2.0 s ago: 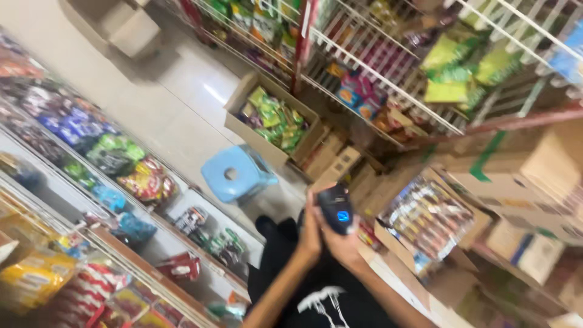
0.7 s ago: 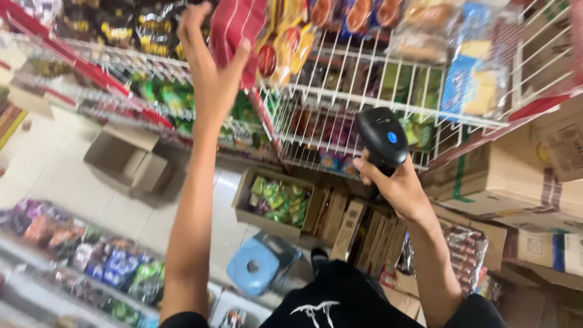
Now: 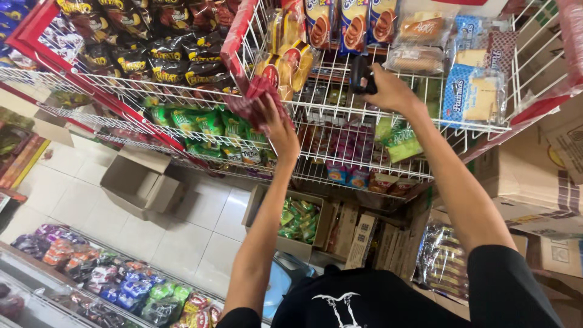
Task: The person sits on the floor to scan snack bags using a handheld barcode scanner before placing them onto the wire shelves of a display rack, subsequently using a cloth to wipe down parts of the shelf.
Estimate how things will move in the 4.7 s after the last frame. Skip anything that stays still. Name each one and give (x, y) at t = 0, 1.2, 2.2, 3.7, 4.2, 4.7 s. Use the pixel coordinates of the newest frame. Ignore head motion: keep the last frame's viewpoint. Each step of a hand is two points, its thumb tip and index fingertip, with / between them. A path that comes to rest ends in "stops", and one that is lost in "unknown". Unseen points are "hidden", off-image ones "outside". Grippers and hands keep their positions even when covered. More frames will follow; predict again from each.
black handheld barcode scanner: (362, 77) (377, 88) stops
red cloth with white stripes: (259, 106) (368, 184) (480, 219) (506, 120) (448, 126) (449, 128)
left hand: (282, 107)/(266, 88) (353, 174)/(358, 163) (369, 139)/(366, 127) (375, 126)/(358, 106) (351, 90)/(344, 74) (347, 92)/(347, 91)
right hand: (362, 97)/(370, 70) (371, 90)/(387, 48) (544, 249)/(511, 218) (466, 136)/(475, 120) (423, 128)/(434, 114) (429, 118)/(432, 122)

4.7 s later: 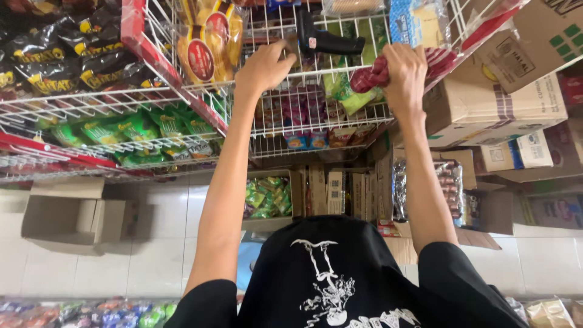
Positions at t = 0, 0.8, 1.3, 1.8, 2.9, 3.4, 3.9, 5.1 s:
red cloth with white stripes: (401, 70) (317, 137) (346, 89) (347, 67) (449, 95) (373, 82) (389, 75) (389, 70)
left hand: (290, 57)/(288, 55) (291, 59)/(287, 54) (290, 58)/(278, 61) (289, 61)/(283, 52) (291, 62)/(281, 51) (285, 63)/(274, 71) (284, 54)/(274, 58) (281, 52)/(274, 53)
right hand: (379, 65)/(384, 69) (331, 115)/(317, 112) (366, 80)/(360, 73) (371, 68)/(358, 57) (432, 116)/(432, 76) (368, 92)/(380, 73) (366, 88)/(371, 61) (356, 83)/(370, 67)

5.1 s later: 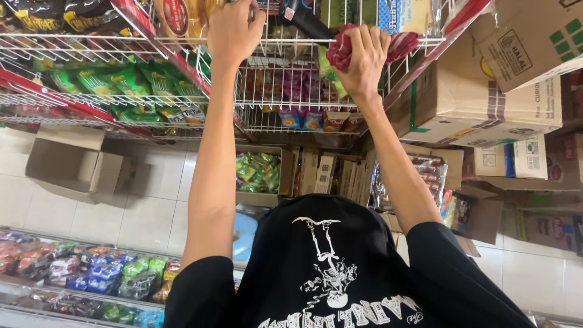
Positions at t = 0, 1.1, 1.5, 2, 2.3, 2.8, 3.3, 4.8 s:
red cloth with white stripes: (369, 46) (353, 142) (404, 53) (394, 37) (392, 42) (387, 42) (314, 140) (287, 71)
left hand: (261, 12)/(255, 13) (252, 26)/(250, 26) (250, 26)/(248, 24) (253, 25)/(250, 26) (252, 25)/(249, 30) (251, 23)/(250, 30) (252, 25)/(250, 31) (253, 27)/(252, 28)
right hand: (336, 57)/(348, 40) (365, 128)/(358, 123) (377, 75)/(407, 35) (384, 45)/(377, 32) (377, 45)/(380, 37) (362, 62)/(381, 45) (324, 130)/(315, 128) (289, 74)/(285, 67)

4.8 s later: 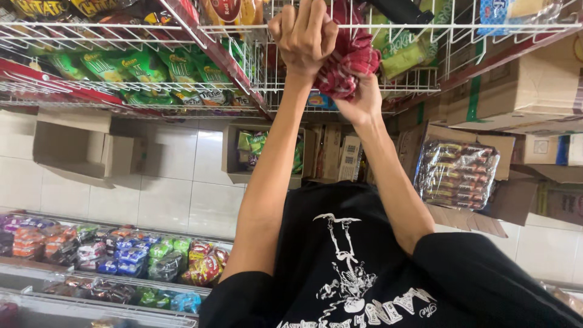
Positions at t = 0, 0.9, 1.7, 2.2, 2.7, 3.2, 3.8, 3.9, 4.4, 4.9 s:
red cloth with white stripes: (346, 60) (330, 60) (337, 49) (341, 60) (336, 92) (337, 51) (326, 96) (321, 106) (334, 123) (320, 116)
left hand: (325, 13)/(320, 13) (326, 11)/(319, 21) (325, 9)/(318, 17) (325, 7)/(319, 16) (326, 8)/(320, 9) (318, 27)/(310, 15) (313, 96)/(311, 85) (315, 98)/(313, 92) (316, 126)/(312, 111) (286, 118)/(277, 104)
right hand: (349, 64)/(344, 55) (329, 81)/(334, 73) (335, 83)/(340, 74) (339, 94)/(343, 82) (342, 120)/(345, 109) (342, 81)/(345, 57) (319, 133)/(325, 96) (321, 126)/(327, 99) (351, 113)/(351, 101) (349, 127)/(356, 108)

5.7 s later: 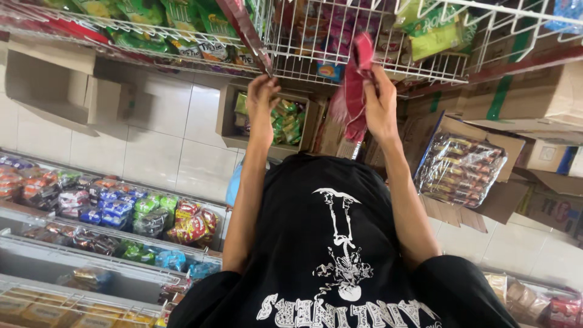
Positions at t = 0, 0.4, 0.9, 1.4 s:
red cloth with white stripes: (355, 87) (297, 61) (298, 57) (308, 68)
left hand: (270, 85)/(268, 77) (253, 73)/(256, 68) (285, 83)/(292, 81) (288, 55)/(291, 54)
right hand: (366, 82)/(364, 68) (285, 70)/(285, 48) (295, 61)/(299, 44) (389, 101)/(407, 65)

